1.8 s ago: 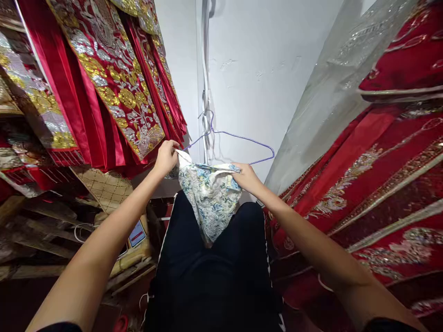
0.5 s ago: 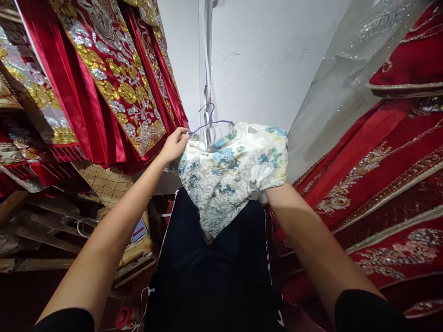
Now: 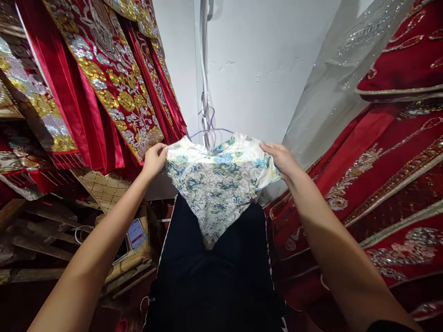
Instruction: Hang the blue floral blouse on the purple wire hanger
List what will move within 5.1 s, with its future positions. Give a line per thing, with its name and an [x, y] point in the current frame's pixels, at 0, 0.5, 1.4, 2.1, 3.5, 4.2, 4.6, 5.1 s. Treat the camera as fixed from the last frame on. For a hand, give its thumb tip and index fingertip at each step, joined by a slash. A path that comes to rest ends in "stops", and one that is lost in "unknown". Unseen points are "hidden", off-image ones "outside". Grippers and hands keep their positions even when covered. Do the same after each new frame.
blue floral blouse: [218, 180] [217, 173] [199, 209] [214, 176] [214, 173] [218, 171] [219, 168] [220, 159]
purple wire hanger: [211, 133] [221, 118] [179, 172] [195, 130] [206, 131] stops
left hand: [168, 151]/[170, 152] [195, 142]/[200, 138] [179, 160]/[175, 168] [206, 179]/[204, 180] [215, 197]/[209, 194] [217, 179]/[205, 179] [222, 145]/[209, 145] [215, 143]/[205, 141]
right hand: [264, 137]/[253, 148] [275, 128]/[261, 136] [225, 169]/[227, 178] [244, 120]/[241, 131] [210, 206]/[211, 205] [214, 203]/[215, 206] [219, 203]/[221, 207] [218, 191]/[217, 190]

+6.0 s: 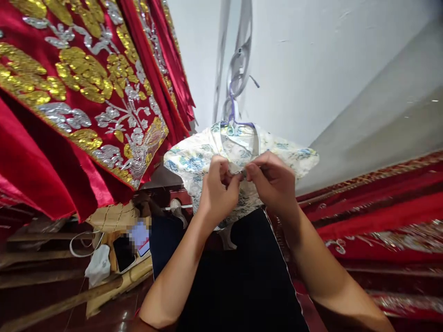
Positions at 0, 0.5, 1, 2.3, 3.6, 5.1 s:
blue floral blouse: [239, 164] [270, 179] [283, 177] [288, 286] [244, 214] [233, 207]
purple wire hanger: [234, 123] [234, 123] [234, 123] [234, 123] [234, 123] [249, 143]
left hand: [243, 175]/[229, 176] [246, 201]/[248, 187] [239, 161]/[219, 134] [283, 259]/[292, 270] [219, 205]/[210, 214] [192, 157]/[200, 145]
right hand: [248, 168]/[249, 174] [401, 127]/[393, 142] [396, 191]/[365, 191] [287, 232]/[256, 233] [263, 154]/[259, 141] [275, 179]/[273, 175]

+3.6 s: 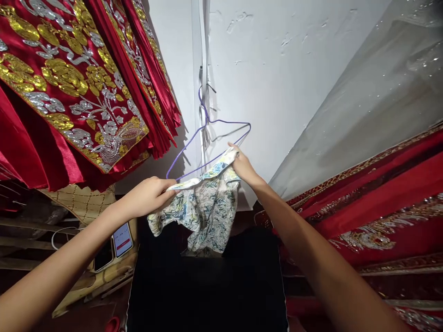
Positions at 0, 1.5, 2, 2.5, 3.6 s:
blue floral blouse: [206, 205] [194, 196] [208, 187] [204, 186] [208, 177]
purple wire hanger: [210, 145] [215, 143] [203, 132] [195, 127] [174, 118]
left hand: [177, 192]/[170, 200] [159, 150]/[169, 141] [153, 142]/[159, 138] [157, 137]/[154, 147] [158, 141]/[160, 144]
right hand: [230, 153]/[229, 143] [232, 172]/[230, 168] [260, 154]/[261, 156] [283, 133]/[252, 141] [263, 116]/[237, 122]

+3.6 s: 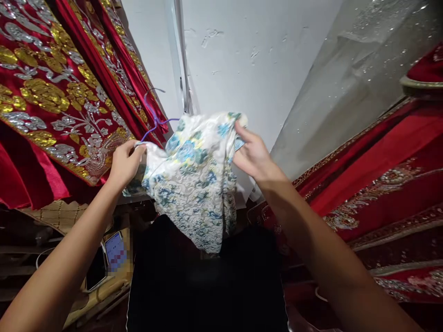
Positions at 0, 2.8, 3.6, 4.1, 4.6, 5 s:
blue floral blouse: [196, 180] [179, 192] [179, 188] [188, 185] [189, 182] [188, 194]
purple wire hanger: [159, 127] [167, 151] stops
left hand: [145, 149]/[148, 152] [180, 217]/[178, 205] [171, 218]/[153, 210] [194, 227]/[197, 227] [193, 201]/[190, 187] [185, 154]/[184, 156]
right hand: [238, 121]/[218, 128] [204, 207]/[203, 222] [198, 218]/[201, 232] [199, 202]/[199, 215] [199, 147]/[201, 160] [193, 161]/[194, 175]

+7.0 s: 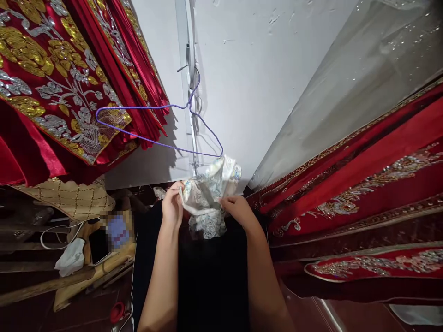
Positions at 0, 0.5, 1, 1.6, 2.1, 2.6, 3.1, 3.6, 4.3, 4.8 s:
blue floral blouse: [208, 196] [204, 216] [193, 202] [207, 183] [210, 187] [204, 186] [206, 185] [198, 187] [193, 189] [215, 168]
purple wire hanger: [170, 127] [170, 127] [170, 127] [170, 127] [170, 127] [170, 127] [211, 129] [209, 129] [208, 128] [201, 109]
left hand: [182, 189]/[191, 196] [207, 192]/[211, 195] [166, 197]/[152, 208] [160, 161]/[157, 166] [161, 163]/[157, 168] [158, 157]/[154, 162] [165, 158]/[154, 133] [156, 164]/[157, 149] [154, 137]/[167, 132] [152, 128]/[155, 124]
right hand: [217, 198]/[222, 209] [203, 202]/[205, 196] [210, 156]/[209, 160] [249, 151]/[256, 160] [245, 155]/[251, 162] [243, 158]/[245, 160] [247, 158]/[246, 159] [234, 157]/[232, 159] [233, 163]/[229, 144] [260, 126]/[256, 136]

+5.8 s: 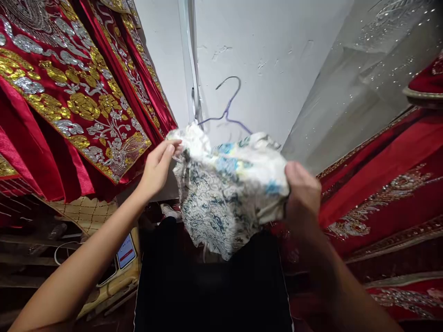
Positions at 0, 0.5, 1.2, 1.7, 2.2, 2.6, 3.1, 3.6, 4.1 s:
blue floral blouse: [225, 189] [170, 252] [203, 190] [207, 183] [209, 189] [209, 189] [201, 182] [209, 189] [199, 183]
purple wire hanger: [225, 125] [172, 212] [181, 140] [186, 134] [202, 148] [196, 149] stops
left hand: [173, 145]/[182, 142] [172, 211]/[176, 217] [187, 198]/[191, 185] [199, 195]/[201, 196] [210, 211]/[216, 210] [208, 217]/[209, 205] [206, 193]/[194, 174] [210, 158]/[199, 138] [204, 169]/[196, 145]
right hand: [280, 168]/[276, 180] [223, 202]/[221, 179] [246, 129]/[246, 142] [253, 118]/[252, 134] [266, 142]/[260, 151] [252, 201]/[255, 198] [209, 222]/[213, 228] [218, 221]/[220, 221] [205, 165]/[202, 168]

